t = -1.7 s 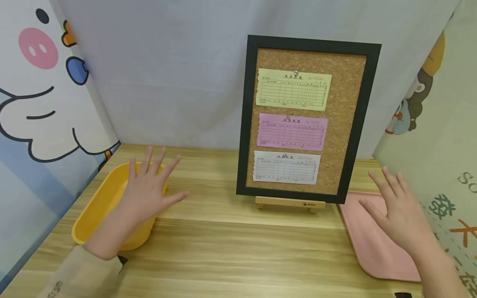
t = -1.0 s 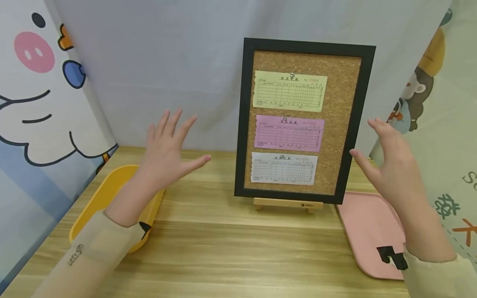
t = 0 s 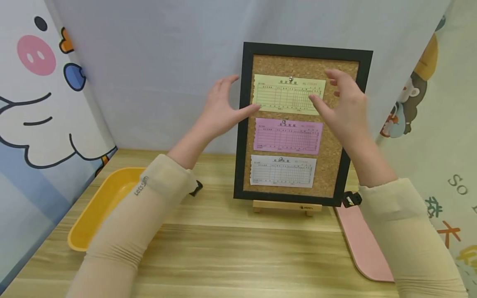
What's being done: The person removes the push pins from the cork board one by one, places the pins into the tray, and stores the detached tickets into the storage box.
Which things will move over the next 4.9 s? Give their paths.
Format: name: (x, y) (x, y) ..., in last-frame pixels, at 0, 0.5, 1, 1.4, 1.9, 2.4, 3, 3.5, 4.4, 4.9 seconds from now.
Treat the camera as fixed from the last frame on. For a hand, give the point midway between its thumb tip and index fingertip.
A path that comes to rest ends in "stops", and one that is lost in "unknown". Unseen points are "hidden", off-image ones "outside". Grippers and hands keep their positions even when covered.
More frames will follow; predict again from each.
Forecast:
left hand: (246, 94) (256, 88) (257, 88) (257, 91) (256, 99) (254, 102) stops
right hand: (310, 87) (294, 81) (291, 84) stops

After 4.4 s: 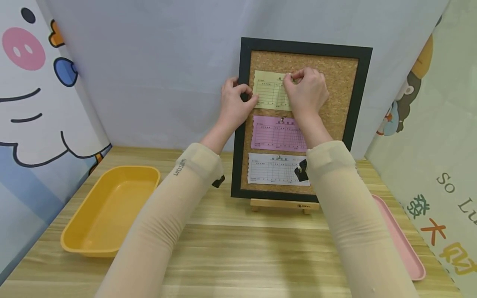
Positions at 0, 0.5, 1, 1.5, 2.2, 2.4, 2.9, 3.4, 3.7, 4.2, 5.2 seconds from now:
yellow paper ticket: (285, 92) (285, 91) (284, 91) (285, 91) (282, 88) (279, 85) (274, 80) (264, 80) (256, 82) (231, 89) (179, 131)
small metal push pin: (290, 75) (290, 76) (289, 75) (290, 75) (299, 72) (305, 70) (320, 66) (344, 72) (356, 83) (381, 103) (390, 149)
right hand: (286, 81) (286, 81) (286, 80) (286, 80) (295, 77) (301, 75) (316, 71) (340, 77) (352, 86) (374, 106) (380, 151)

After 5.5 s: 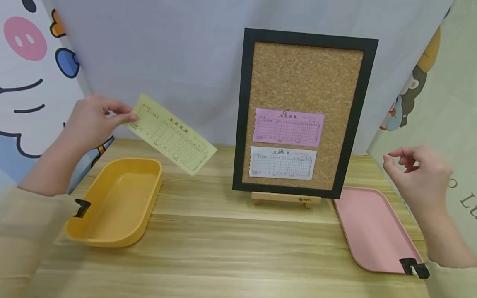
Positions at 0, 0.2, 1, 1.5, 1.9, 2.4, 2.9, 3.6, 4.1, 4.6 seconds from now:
yellow paper ticket: (170, 135) (165, 144) (134, 168) (124, 183) (124, 195) (131, 197) (131, 204) (130, 210) stops
small metal push pin: (388, 155) (383, 162) (370, 179) (366, 188) (360, 198) (359, 203) (360, 208) stops
left hand: (140, 117) (139, 122) (125, 138) (126, 152) (128, 164) (131, 171) (136, 177) (139, 175) (145, 166) (151, 160)
right hand: (379, 156) (374, 163) (362, 180) (358, 189) (352, 197) (351, 202) (352, 204) (350, 207) (355, 200) (358, 189)

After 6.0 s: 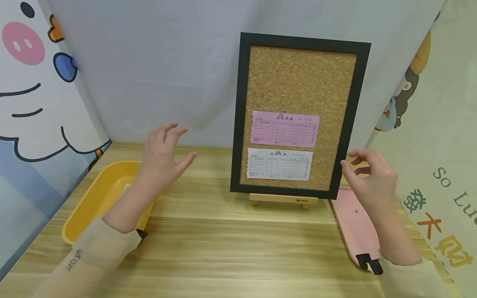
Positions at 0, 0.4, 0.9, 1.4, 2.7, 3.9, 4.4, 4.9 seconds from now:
left hand: (190, 143) (213, 137) (233, 133) (247, 126) (252, 126) (249, 130) stops
right hand: (338, 158) (328, 149) (315, 137) (296, 126) (280, 119) stops

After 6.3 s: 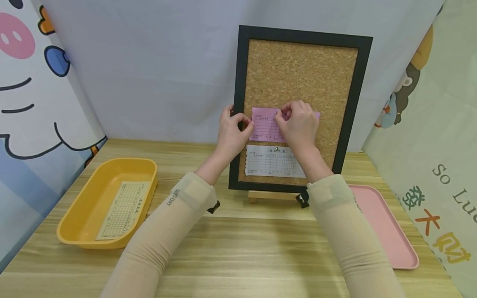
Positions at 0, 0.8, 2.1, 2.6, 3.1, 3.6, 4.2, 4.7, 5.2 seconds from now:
pink paper ticket: (279, 127) (279, 127) (278, 125) (271, 123) (268, 125) (252, 129) (234, 138) (210, 144) (180, 155)
small metal push pin: (280, 110) (281, 111) (292, 110) (305, 109) (327, 109) (345, 117) (366, 125) (379, 135) (383, 148)
left hand: (248, 127) (248, 127) (242, 125) (238, 125) (233, 124) (221, 124) (202, 120) (183, 118) (162, 122)
right hand: (277, 114) (277, 113) (289, 113) (302, 110) (323, 110) (341, 118) (361, 127) (373, 139) (376, 151)

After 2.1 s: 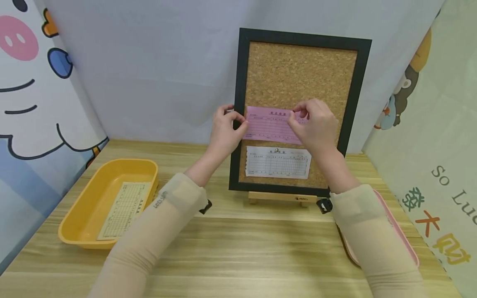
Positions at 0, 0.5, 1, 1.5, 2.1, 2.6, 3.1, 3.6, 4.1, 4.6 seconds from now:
pink paper ticket: (278, 126) (271, 124) (268, 126) (252, 130) (234, 139) (211, 145) (181, 155) (155, 164) (130, 174) (118, 185)
small metal push pin: (292, 111) (305, 110) (327, 110) (344, 118) (366, 126) (378, 136) (382, 149) (378, 160) (376, 168) (372, 179)
left hand: (243, 126) (239, 126) (233, 125) (221, 125) (203, 121) (184, 119) (163, 123) (146, 127) (132, 137) (128, 147)
right hand: (289, 114) (302, 112) (322, 111) (340, 120) (360, 128) (372, 140) (375, 152) (370, 162) (367, 170) (363, 180)

